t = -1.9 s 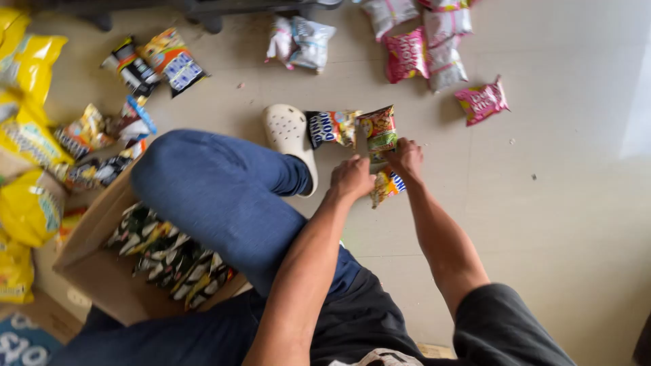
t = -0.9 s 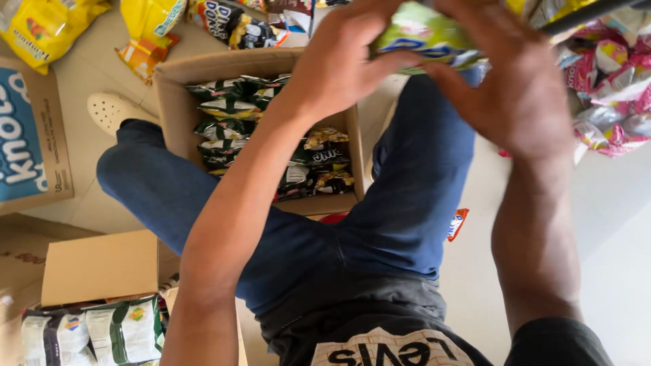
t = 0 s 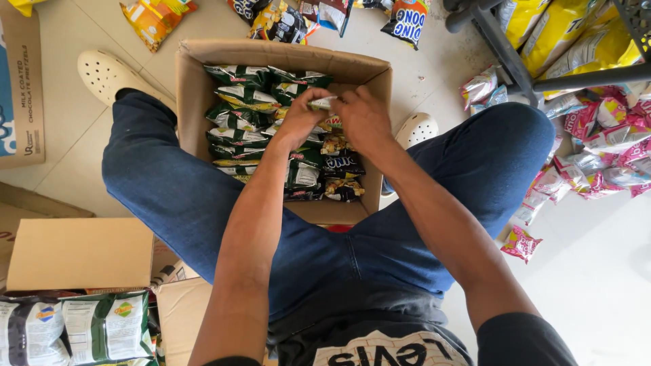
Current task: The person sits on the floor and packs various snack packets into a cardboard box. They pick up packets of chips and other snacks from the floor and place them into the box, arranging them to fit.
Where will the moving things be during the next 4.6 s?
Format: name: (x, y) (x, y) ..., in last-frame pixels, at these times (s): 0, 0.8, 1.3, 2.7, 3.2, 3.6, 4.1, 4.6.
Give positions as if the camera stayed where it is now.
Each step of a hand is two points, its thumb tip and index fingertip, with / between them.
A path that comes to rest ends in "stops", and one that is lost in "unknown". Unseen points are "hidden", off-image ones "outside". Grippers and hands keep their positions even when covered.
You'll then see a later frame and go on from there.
green snack packet: (323, 105) (329, 125) (327, 127) (351, 157) stops
orange Ding Dong packet: (432, 210) (432, 210) (432, 210) (432, 210) (472, 233) (469, 229) (491, 212) (424, 214)
black Ding Dong packet: (486, 176) (486, 176) (486, 176) (486, 176) (486, 176) (486, 176) (479, 169) (541, 198)
left hand: (332, 112)/(331, 97) (320, 133)/(320, 129) (311, 139)/(315, 133) (627, 194)/outside (490, 244)/(488, 235) (481, 245)/(477, 232) (489, 223)/(482, 215) (557, 211)/(528, 156)
right hand: (346, 112)/(335, 101) (341, 126)/(340, 121) (342, 131)/(340, 124) (578, 206)/(617, 190) (472, 226)/(491, 227) (451, 227)/(468, 232) (461, 175)/(478, 161) (503, 211)/(504, 195)

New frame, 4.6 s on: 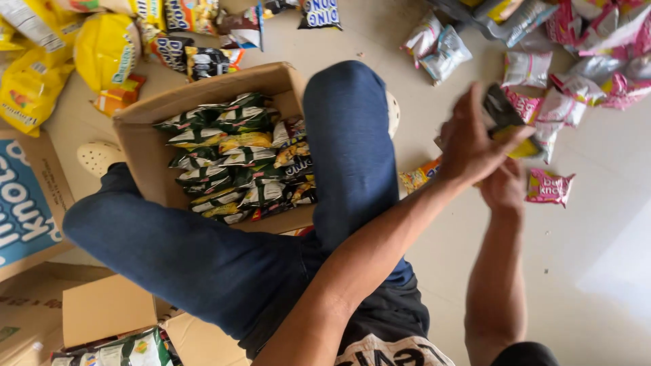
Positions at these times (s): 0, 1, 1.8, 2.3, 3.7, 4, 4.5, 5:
black Ding Dong packet: (507, 122) (270, 122) (294, 143) (303, 131) (322, 118) (316, 117) (311, 125) (311, 131)
orange and black Ding Dong packet: (321, 12) (321, 12) (321, 12) (321, 12) (321, 12) outside outside (211, 85)
left hand: (529, 131)/(478, 80) (288, 133)/(273, 111) (302, 156)/(290, 138) (302, 149)/(306, 146) (329, 122)/(320, 111) (310, 113)/(312, 108) (302, 102)/(304, 92) (300, 98)/(245, 52)
right hand: (497, 152)/(493, 135) (294, 119)/(281, 99) (314, 143)/(313, 142) (322, 144)/(323, 136) (363, 29)/(374, 46) (368, 29)/(366, 41) (372, 1)/outside (322, 50)/(324, 42)

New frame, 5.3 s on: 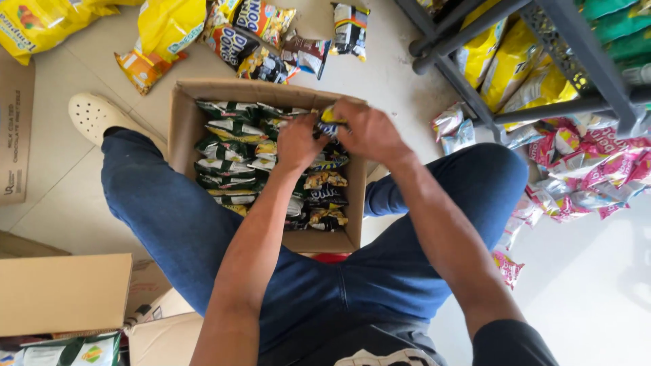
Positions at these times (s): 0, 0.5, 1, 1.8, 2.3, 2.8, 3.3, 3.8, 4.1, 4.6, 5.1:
orange and black Ding Dong packet: (330, 122) (322, 131) (319, 133) (322, 134) (327, 132) (325, 141) (326, 127) stops
brown and blue snack packet: (306, 54) (306, 54) (306, 54) (306, 54) (306, 54) (306, 54) (306, 54) (306, 54) (293, 58) (279, 33) (223, 95)
left hand: (331, 139)/(318, 121) (319, 145)/(321, 129) (304, 141)/(300, 131) (311, 154)/(313, 146) (321, 152)/(323, 143) (320, 162)/(320, 163) (309, 106)/(306, 107) (236, 37)/(237, 38) (254, 56)/(252, 58) (257, 58)/(238, 40) (230, 122)/(228, 125)
right hand: (341, 127)/(341, 112) (330, 146)/(320, 120) (332, 137)/(328, 125) (333, 140)/(325, 122) (337, 132)/(330, 116) (333, 137)/(329, 134) (315, 92)/(311, 97) (303, 48)/(321, 54) (297, 65)/(305, 71) (290, 44)/(298, 32) (226, 106)/(225, 83)

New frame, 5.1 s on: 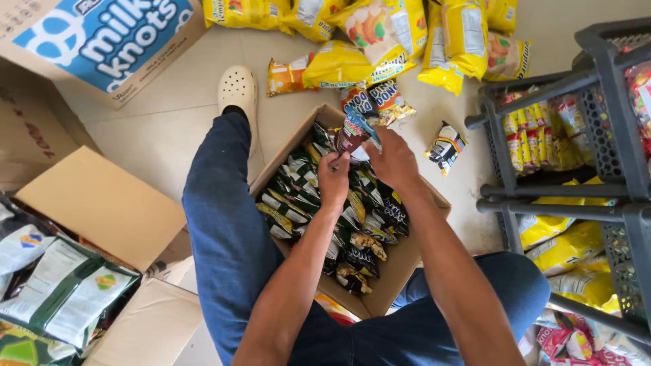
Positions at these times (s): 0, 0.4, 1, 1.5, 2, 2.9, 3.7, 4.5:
brown and blue snack packet: (355, 132) (336, 135) (335, 136) (334, 131) stops
black and yellow snack packet: (371, 127) (371, 127) (371, 127) (371, 127) (369, 126) (430, 153) (341, 180) (320, 149)
left hand: (347, 155)/(340, 155) (343, 153)/(331, 147) (344, 160)/(335, 152) (343, 164)/(336, 161) (375, 179)/(376, 178) (405, 164)/(383, 146) (326, 187)/(333, 189) (325, 159)/(305, 158)
right hand: (366, 145)/(375, 128) (348, 139)/(351, 124) (373, 137)/(375, 121) (435, 167)/(435, 165) (381, 133)/(394, 115) (457, 153)/(465, 154) (347, 197)/(349, 167) (330, 161)/(333, 138)

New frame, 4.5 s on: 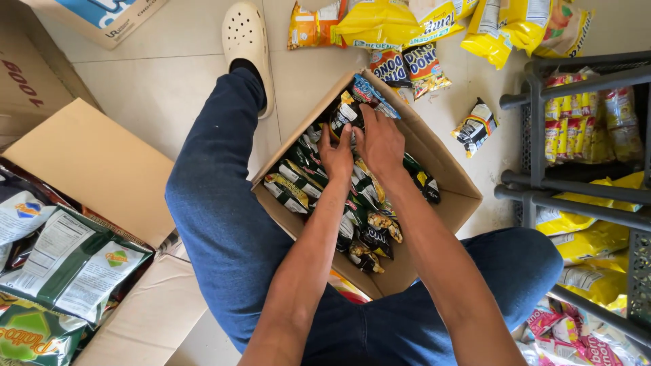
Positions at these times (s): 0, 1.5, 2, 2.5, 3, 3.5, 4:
orange and yellow snack packet: (315, 25) (311, 22) (298, 20) (315, 17) (347, 59) (329, 124) (324, 130)
yellow Tempura bag: (376, 24) outside outside (351, 27) stops
left hand: (349, 126)/(325, 123) (315, 37)/(281, 29) (299, 31)/(283, 13) (300, 28)/(307, 8) (330, 71)/(334, 46) (313, 133)/(325, 134) (323, 134)/(314, 133)
right hand: (356, 130)/(363, 103) (324, 25)/outside (337, 47)/(343, 4) (339, 28)/(341, 2) (364, 72)/(366, 45) (340, 138)/(349, 114) (334, 141)/(339, 123)

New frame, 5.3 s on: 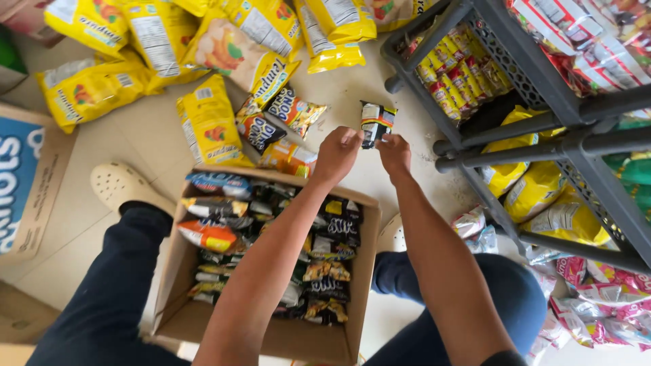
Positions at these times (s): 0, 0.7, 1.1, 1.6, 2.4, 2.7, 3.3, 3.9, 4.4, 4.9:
black striped Ding Dong packet: (376, 124) (374, 118) (378, 105) (336, 135) (216, 273) (205, 277) (209, 274) (181, 268) stops
orange and navy Ding Dong packet: (296, 110) (296, 110) (296, 110) (296, 110) (296, 110) (296, 110) (296, 110) (296, 110) (296, 110) (298, 124)
left hand: (362, 134)/(356, 140) (366, 127)/(357, 119) (371, 95)/(364, 95) (332, 154)/(315, 136) (217, 279)/(218, 271) (210, 280)/(212, 269) (215, 275)/(214, 271) (215, 261)/(197, 256) (281, 111)/(275, 107) (291, 117)/(274, 112)
right hand: (374, 143)/(381, 139) (376, 153)/(389, 126) (381, 115)/(389, 99) (352, 138)/(361, 127) (223, 290)/(235, 277) (211, 291)/(208, 275) (219, 297)/(216, 269) (262, 200)/(263, 185) (311, 127)/(325, 118) (302, 129)/(307, 130)

